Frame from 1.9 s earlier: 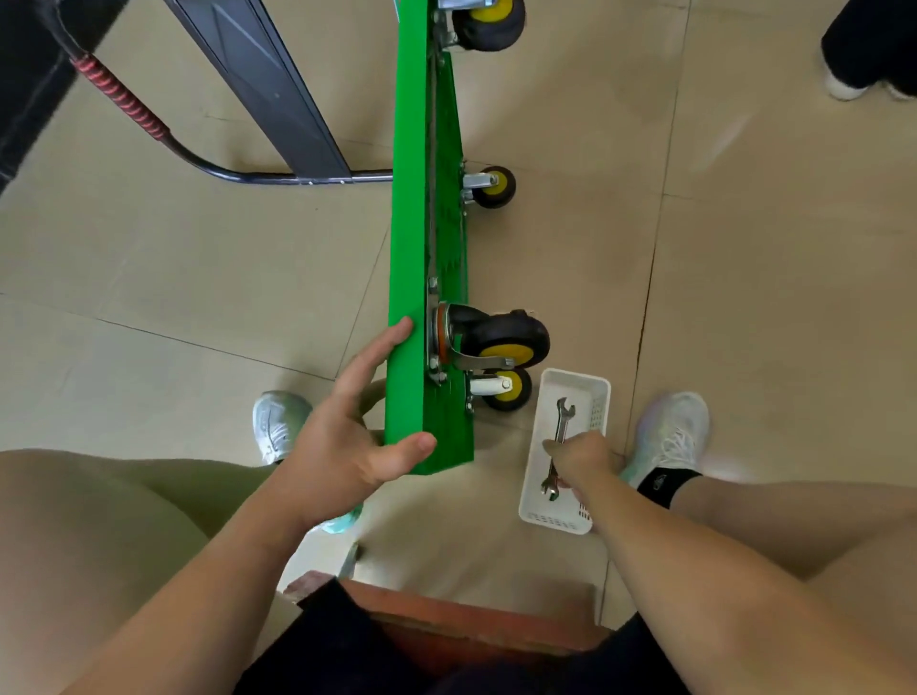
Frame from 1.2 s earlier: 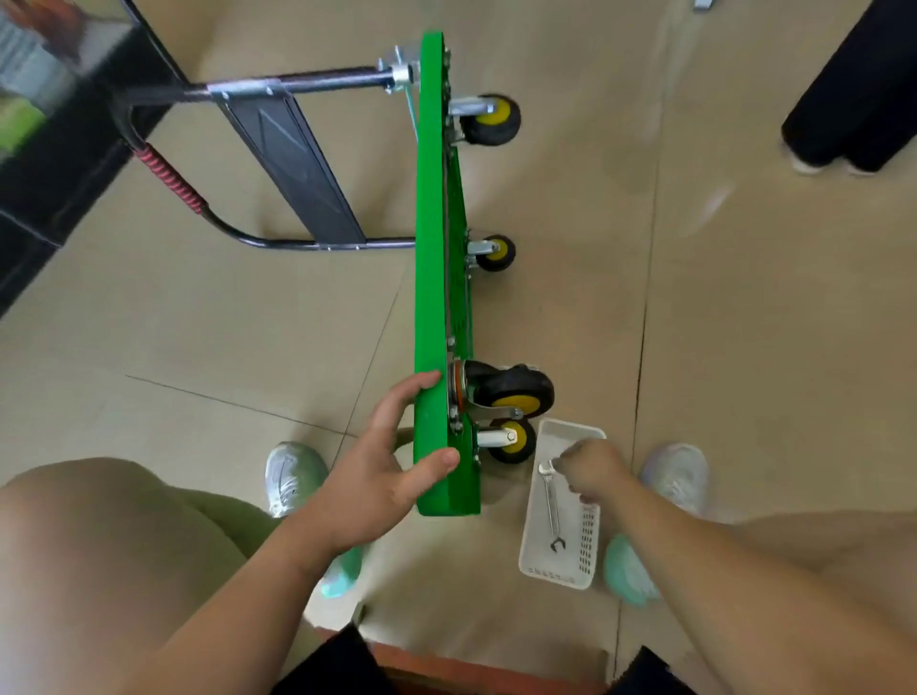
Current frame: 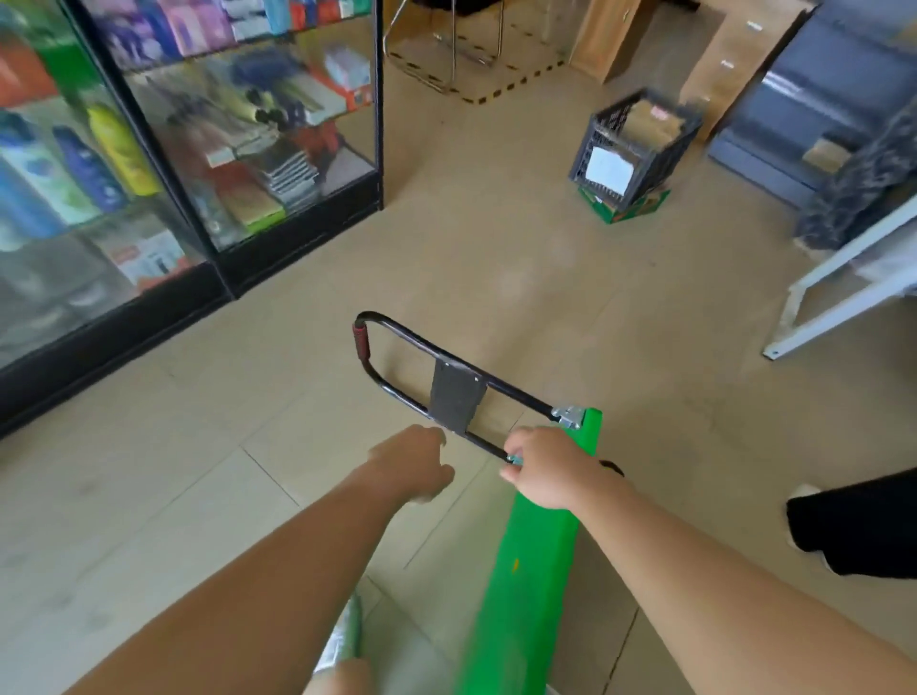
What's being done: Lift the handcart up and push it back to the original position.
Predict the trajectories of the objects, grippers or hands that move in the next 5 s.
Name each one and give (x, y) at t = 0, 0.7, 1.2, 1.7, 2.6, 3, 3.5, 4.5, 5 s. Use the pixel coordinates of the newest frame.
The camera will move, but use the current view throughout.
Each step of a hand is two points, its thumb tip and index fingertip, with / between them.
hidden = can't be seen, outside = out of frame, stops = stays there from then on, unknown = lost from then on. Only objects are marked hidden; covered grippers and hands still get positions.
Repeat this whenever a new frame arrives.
green platform handcart: (533, 552) (533, 552) (533, 552) (533, 552) (533, 552) (533, 552) (533, 552) (530, 531) (532, 545)
left hand: (448, 460)/(441, 432) (287, 116)/(294, 101) outside outside outside (708, 28)/(738, 49) (573, 71)/(571, 100) (433, 323)/(417, 340) (417, 341)/(413, 345)
right hand: (502, 467)/(509, 447) (375, 109)/(402, 137) outside outside outside (705, 14)/(734, 30) (518, 35)/(512, 55) (397, 296)/(385, 315) (386, 320)/(387, 318)

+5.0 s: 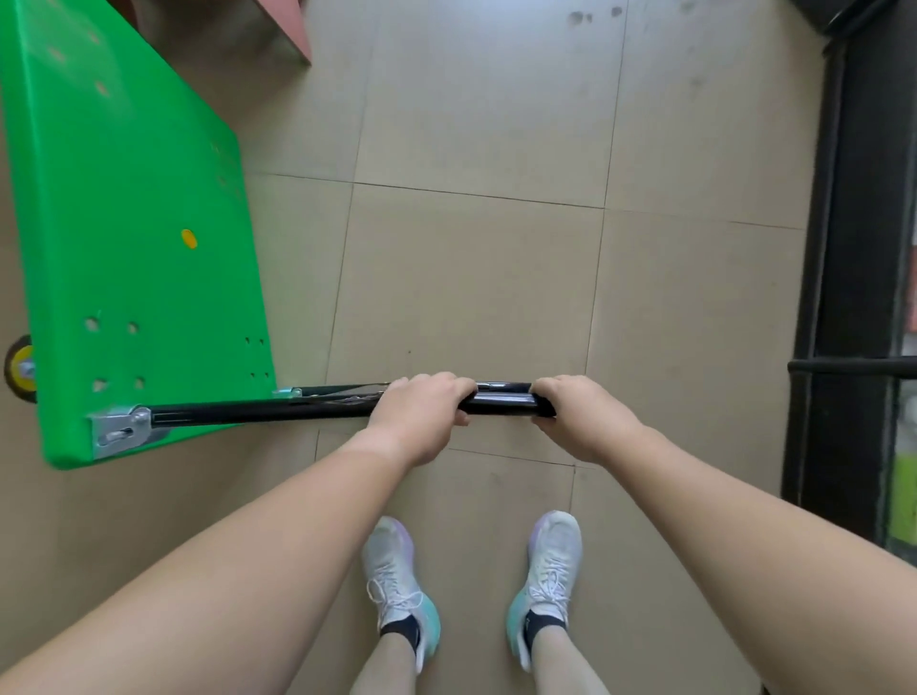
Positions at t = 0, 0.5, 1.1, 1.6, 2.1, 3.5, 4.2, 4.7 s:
green platform handcart: (150, 244) (227, 262) (93, 347) outside outside outside outside outside
left hand: (462, 402)/(466, 395) (551, 454)/(560, 445) (393, 677)/(410, 645) outside outside outside outside outside
right hand: (541, 405)/(543, 410) (673, 470)/(670, 473) outside/(571, 668) outside outside outside outside outside

